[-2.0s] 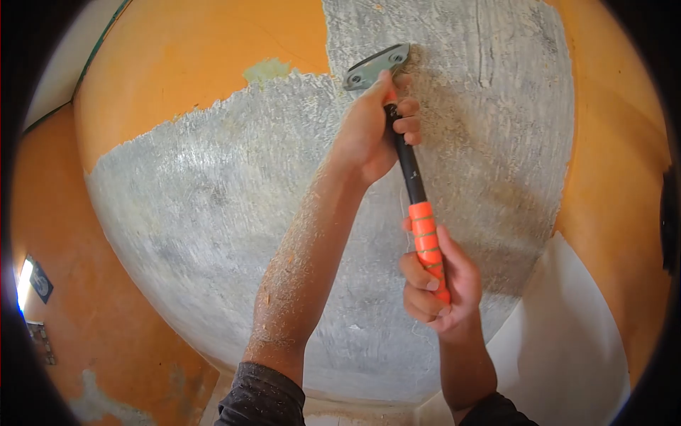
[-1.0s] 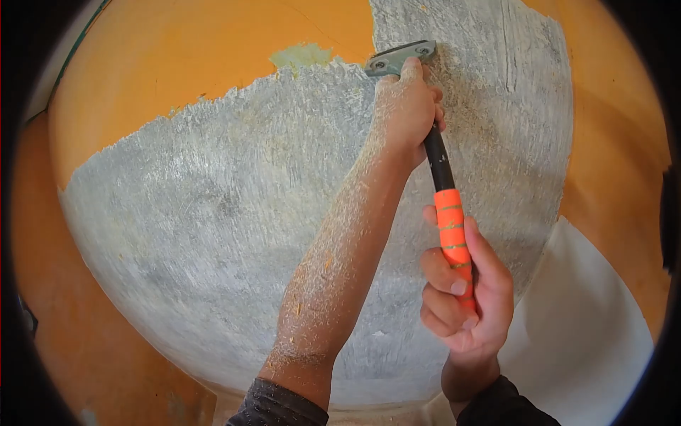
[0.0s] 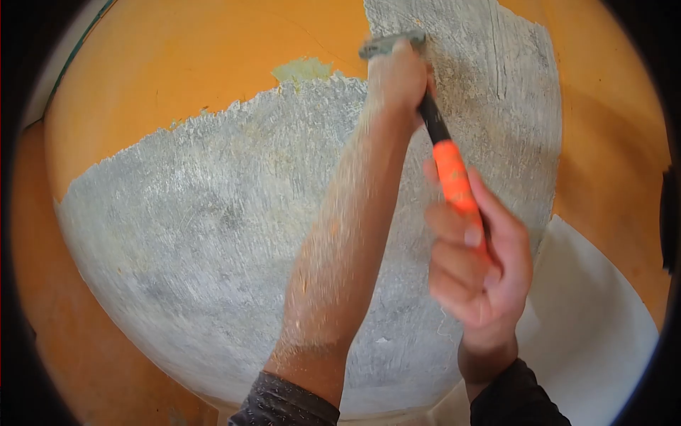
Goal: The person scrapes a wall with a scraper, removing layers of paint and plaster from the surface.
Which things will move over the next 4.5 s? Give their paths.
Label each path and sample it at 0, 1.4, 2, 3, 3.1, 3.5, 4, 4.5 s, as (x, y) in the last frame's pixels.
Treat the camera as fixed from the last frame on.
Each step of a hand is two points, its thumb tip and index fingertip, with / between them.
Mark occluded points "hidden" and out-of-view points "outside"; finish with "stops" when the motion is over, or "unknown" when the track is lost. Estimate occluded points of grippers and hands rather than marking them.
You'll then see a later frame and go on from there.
wall scraper with orange and black handle: (436, 126) (435, 70) (431, 72) outside outside outside outside outside
left hand: (409, 51)/(421, 61) (407, 9)/(414, 17) (398, 13)/(404, 20) outside outside outside outside outside
right hand: (480, 177)/(437, 162) (491, 103)/(466, 95) (482, 107)/(458, 107) outside outside outside outside outside

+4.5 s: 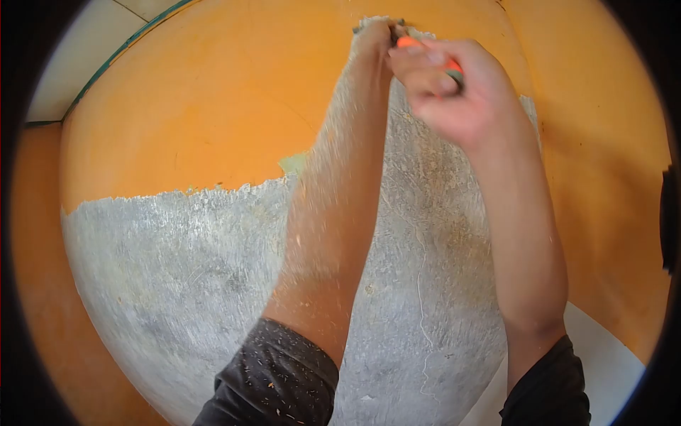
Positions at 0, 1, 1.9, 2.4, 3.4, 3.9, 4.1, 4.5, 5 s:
wall scraper with orange and black handle: (404, 43) (407, 65) (420, 163) (414, 264) (407, 262) (405, 272) (406, 231) (390, 239) (397, 219)
left hand: (398, 25)/(401, 33) (391, 34)/(393, 37) (403, 107)/(405, 112) (405, 199)/(400, 197) (395, 190)/(396, 194) (396, 196)/(385, 185) (392, 171)/(384, 167) (386, 169)/(378, 160) (388, 150)/(382, 149)
right hand: (419, 42)/(416, 42) (424, 65)/(415, 67) (452, 194)/(430, 202) (441, 303)/(408, 298) (433, 296)/(399, 288) (431, 304)/(398, 305) (430, 273)/(404, 281) (413, 279)/(388, 284) (421, 256)/(400, 265)

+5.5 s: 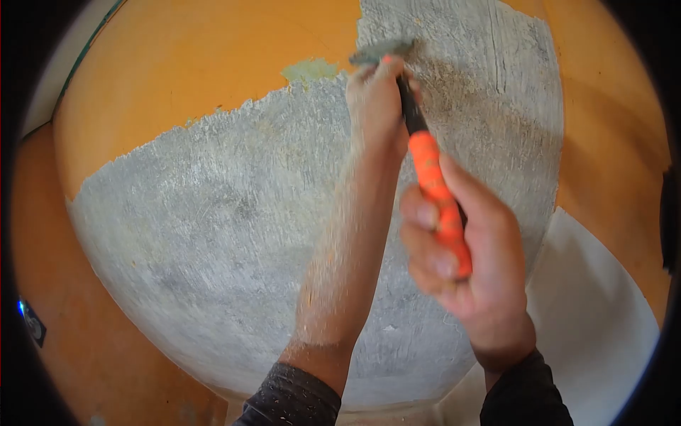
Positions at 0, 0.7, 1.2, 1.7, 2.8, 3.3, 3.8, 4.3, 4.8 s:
wall scraper with orange and black handle: (416, 126) (402, 69) (392, 59) (404, 78) outside outside outside outside outside
left hand: (398, 62)/(397, 66) (384, 22)/(387, 28) (380, 12)/(383, 18) (389, 26)/(391, 31) outside outside outside outside outside
right hand: (453, 158)/(419, 156) (440, 83)/(418, 95) (423, 74)/(394, 76) (432, 99)/(407, 99) outside outside outside outside outside

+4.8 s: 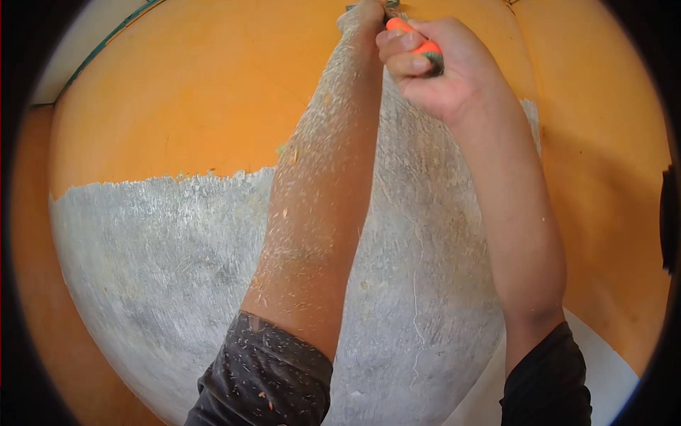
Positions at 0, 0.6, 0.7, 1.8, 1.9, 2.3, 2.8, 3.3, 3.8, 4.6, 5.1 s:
wall scraper with orange and black handle: (395, 24) (405, 95) (405, 123) (384, 385) (388, 395) (418, 377) (416, 349) (406, 352) (402, 356) (372, 411) (367, 410)
left hand: (389, 6)/(393, 11) (385, 51)/(390, 59) (386, 69)/(385, 72) (375, 360)/(378, 351) (380, 370)/(383, 364) (411, 338)/(417, 337) (412, 305)/(416, 300) (401, 307)/(408, 306) (403, 308)/(406, 310) (358, 383)/(366, 384) (345, 374)/(362, 376)
right hand: (408, 23)/(398, 24) (432, 117)/(417, 125) (432, 133)/(413, 138) (402, 412)/(391, 411) (404, 422)/(393, 422) (436, 406)/(416, 410) (435, 380)/(414, 386) (421, 388)/(402, 389) (415, 388)/(394, 390) outside outside

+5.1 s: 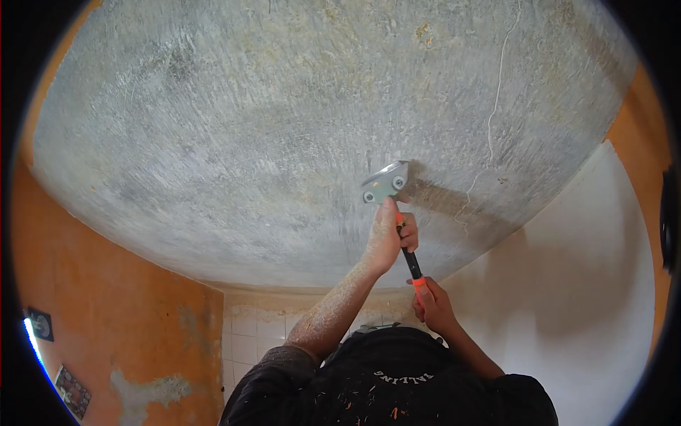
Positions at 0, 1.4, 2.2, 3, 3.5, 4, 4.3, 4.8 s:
wall scraper with orange and black handle: (408, 252) (418, 260) (457, 235) (489, 248) (518, 235) (522, 231) (528, 229) (555, 212)
left hand: (381, 195)/(405, 200) (412, 208)/(426, 220) (458, 163)/(471, 178) (502, 189)/(500, 203) (530, 176)/(529, 188) (541, 168)/(535, 178) (547, 169)/(541, 179) (575, 142)/(565, 155)
right hand: (419, 285)/(407, 285) (424, 291)/(410, 291) (456, 274)/(438, 272) (492, 287)/(471, 279) (517, 273)/(499, 265) (519, 271)/(500, 263) (526, 269)/(506, 262) (545, 267)/(546, 242)

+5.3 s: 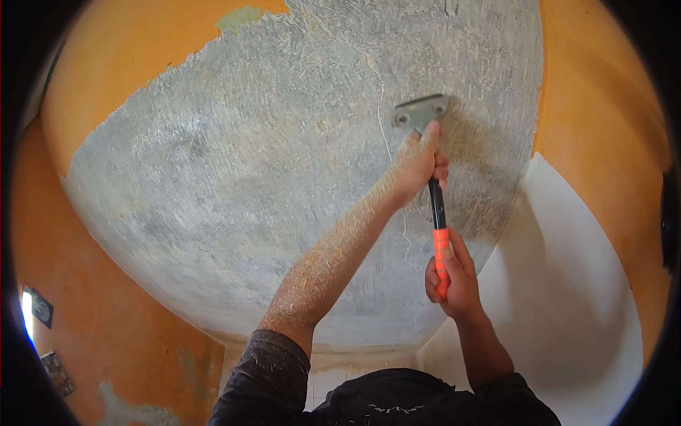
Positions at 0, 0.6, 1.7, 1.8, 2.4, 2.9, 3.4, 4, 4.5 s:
wall scraper with orange and black handle: (436, 199) (424, 153) (429, 151) (433, 167) (450, 149) (453, 148) (452, 143) (445, 142) (440, 140)
left hand: (435, 124)/(441, 139) (414, 72)/(427, 89) (409, 62)/(421, 80) (413, 80)/(419, 101) (422, 72)/(429, 93) (427, 77)/(433, 97) (427, 75)/(431, 86) (422, 70)/(428, 87) (420, 69)/(426, 85)
right hand: (447, 248)/(438, 228) (439, 204)/(430, 185) (444, 196)/(436, 180) (453, 213)/(445, 197) (473, 197)/(467, 180) (478, 197)/(474, 177) (477, 193)/(470, 172) (468, 191)/(463, 169) (462, 191)/(457, 169)

